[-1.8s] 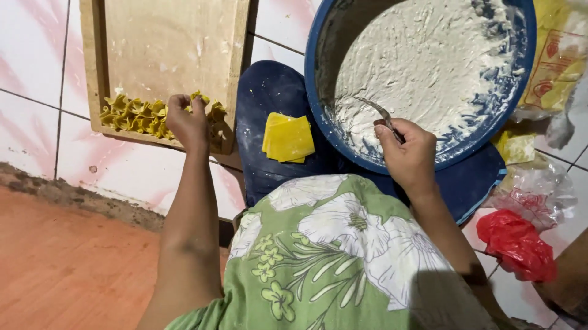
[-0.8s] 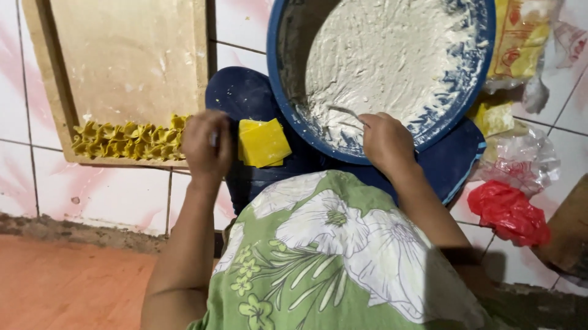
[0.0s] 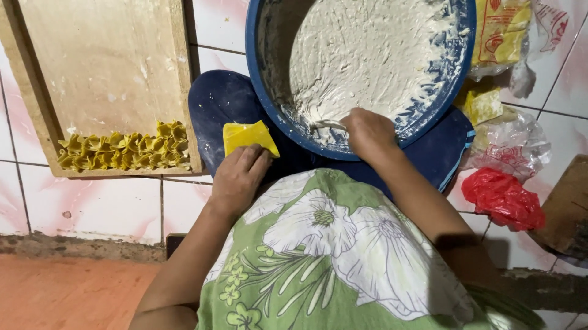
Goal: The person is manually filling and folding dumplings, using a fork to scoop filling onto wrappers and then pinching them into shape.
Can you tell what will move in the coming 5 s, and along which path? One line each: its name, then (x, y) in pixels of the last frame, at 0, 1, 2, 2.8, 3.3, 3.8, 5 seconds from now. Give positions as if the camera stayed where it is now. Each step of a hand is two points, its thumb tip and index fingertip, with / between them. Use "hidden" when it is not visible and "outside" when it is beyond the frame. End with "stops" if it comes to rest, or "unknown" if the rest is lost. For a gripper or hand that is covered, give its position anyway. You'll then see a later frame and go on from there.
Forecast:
metal fork: (333, 125) (334, 127) (315, 107) (316, 110) (312, 115) stops
yellow dumpling wrapper: (252, 137) (245, 130) (282, 124) stops
left hand: (272, 161)/(267, 152) (249, 141)/(253, 146) (294, 137)/(291, 135) (294, 142)/(297, 139) (290, 142)/(293, 138) (296, 147)/(296, 141) (288, 135)/(290, 135)
right hand: (353, 133)/(354, 135) (349, 130)/(343, 130) (298, 136)/(312, 128) (301, 135)/(314, 127) (300, 137)/(312, 129) stops

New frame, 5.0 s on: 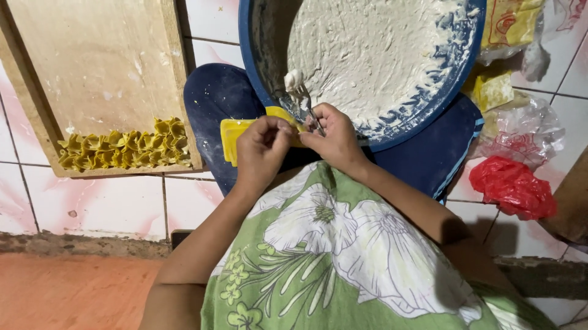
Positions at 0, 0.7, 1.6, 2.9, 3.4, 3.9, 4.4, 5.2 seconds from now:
metal fork: (308, 107) (307, 107) (308, 109) (304, 124) (304, 128) (305, 118) (304, 122) (305, 117)
yellow dumpling wrapper: (284, 119) (292, 118) (295, 120) (295, 128) (298, 134) (295, 126) (295, 130) (294, 119)
left hand: (286, 129)/(288, 129) (292, 134)/(298, 123) (302, 139)/(304, 126) (298, 140)/(300, 138) (294, 140)/(296, 139) stops
right hand: (298, 134)/(307, 123) (302, 128)/(304, 127) (306, 130)/(307, 133) (304, 135)/(308, 141) (300, 135)/(306, 140) (304, 133)/(306, 135) stops

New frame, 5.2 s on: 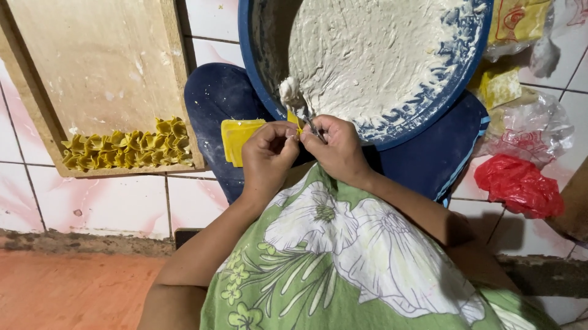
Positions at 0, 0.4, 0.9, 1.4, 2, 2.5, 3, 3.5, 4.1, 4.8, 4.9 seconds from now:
metal fork: (305, 117) (305, 111) (309, 105) (320, 103) (324, 99) (326, 94) (346, 88) (310, 104) (317, 107) (333, 109) (335, 108)
yellow dumpling wrapper: (294, 120) (294, 119) (298, 123) (302, 127) (304, 128) (310, 126) (327, 102) (301, 117) (296, 98) (297, 96) (292, 94)
yellow dumpling wrapper: hidden hidden (294, 115) (293, 115) (289, 114) (287, 135) (235, 134) stops
left hand: (295, 138)/(295, 136) (295, 133)/(295, 130) (291, 130)/(294, 132) (288, 131)/(289, 135) (285, 127)/(281, 132) (275, 127)/(271, 131) (230, 133)/(221, 119) (286, 105)/(309, 111) (271, 82)/(293, 77) (270, 82)/(289, 80) (263, 80)/(283, 78)
right hand: (306, 135)/(304, 137) (303, 131)/(304, 135) (299, 129)/(304, 128) (305, 125)/(309, 118) (315, 119)/(313, 113) (315, 110)/(315, 109) (335, 95)/(336, 98) (305, 122)/(300, 117) (343, 119)/(331, 101) (359, 123)/(349, 107) (363, 123)/(352, 109)

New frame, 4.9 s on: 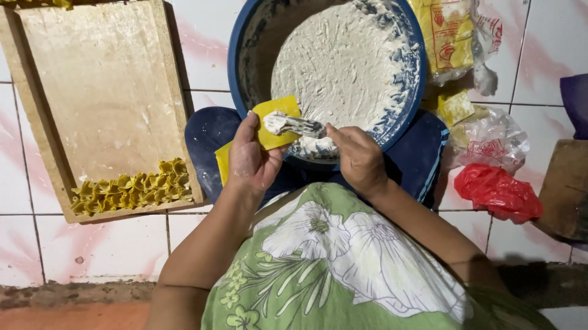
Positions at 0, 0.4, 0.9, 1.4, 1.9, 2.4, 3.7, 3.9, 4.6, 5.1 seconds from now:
metal fork: (313, 128) (318, 137) (324, 126) (308, 132) (319, 121) (329, 129) (308, 151) (309, 133) (328, 114) (314, 113)
yellow dumpling wrapper: (277, 122) (283, 125) (287, 122) (296, 132) (300, 144) (299, 135) (294, 140) (291, 143) (299, 141) (296, 129)
left hand: (253, 113)/(269, 111) (260, 112)/(278, 112) (266, 108)/(285, 105) (291, 131)/(306, 121) (290, 117)/(316, 132) (292, 139)/(305, 125) (297, 145)/(301, 134) (287, 145)/(291, 136) (291, 147)/(293, 134) (288, 139)/(289, 120)
right hand: (338, 139)/(327, 127) (336, 144)/(328, 141) (331, 141)/(336, 130) (311, 130)/(310, 128) (310, 141)/(312, 125) (336, 121)/(319, 125) (303, 138)/(293, 136) (308, 132)/(297, 123) (311, 132)/(309, 131) (298, 141)/(301, 125)

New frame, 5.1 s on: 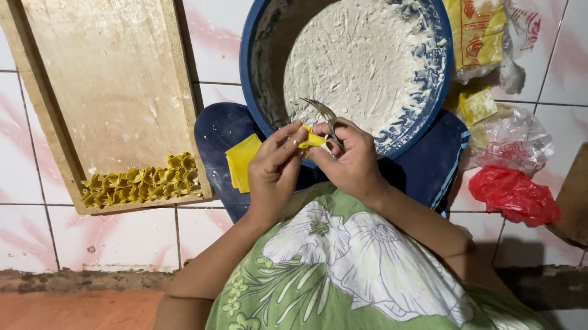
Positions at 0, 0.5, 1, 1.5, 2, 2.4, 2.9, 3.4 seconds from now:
metal fork: (329, 119) (315, 131) (322, 121) (327, 120) (331, 120) (336, 132) (333, 137) (343, 140)
yellow dumpling wrapper: (311, 139) (307, 142) (222, 145) (150, 159) (161, 162) stops
yellow dumpling wrapper: (243, 155) (243, 155) (243, 155) (243, 155) (243, 155) (243, 155) (248, 150) (232, 144)
left hand: (302, 148)/(303, 130) (300, 156)/(300, 132) (226, 146)/(221, 143) (155, 158)/(149, 162) (163, 163)/(154, 160) (259, 163)/(256, 159) (260, 159)/(259, 158) (211, 144)/(213, 150)
right hand: (311, 149)/(315, 132) (315, 138)/(309, 135) (318, 137)/(312, 133) (319, 135)/(315, 135) (330, 135)/(327, 127) (352, 134)/(345, 129) (348, 137)/(351, 140) (358, 143)/(343, 142)

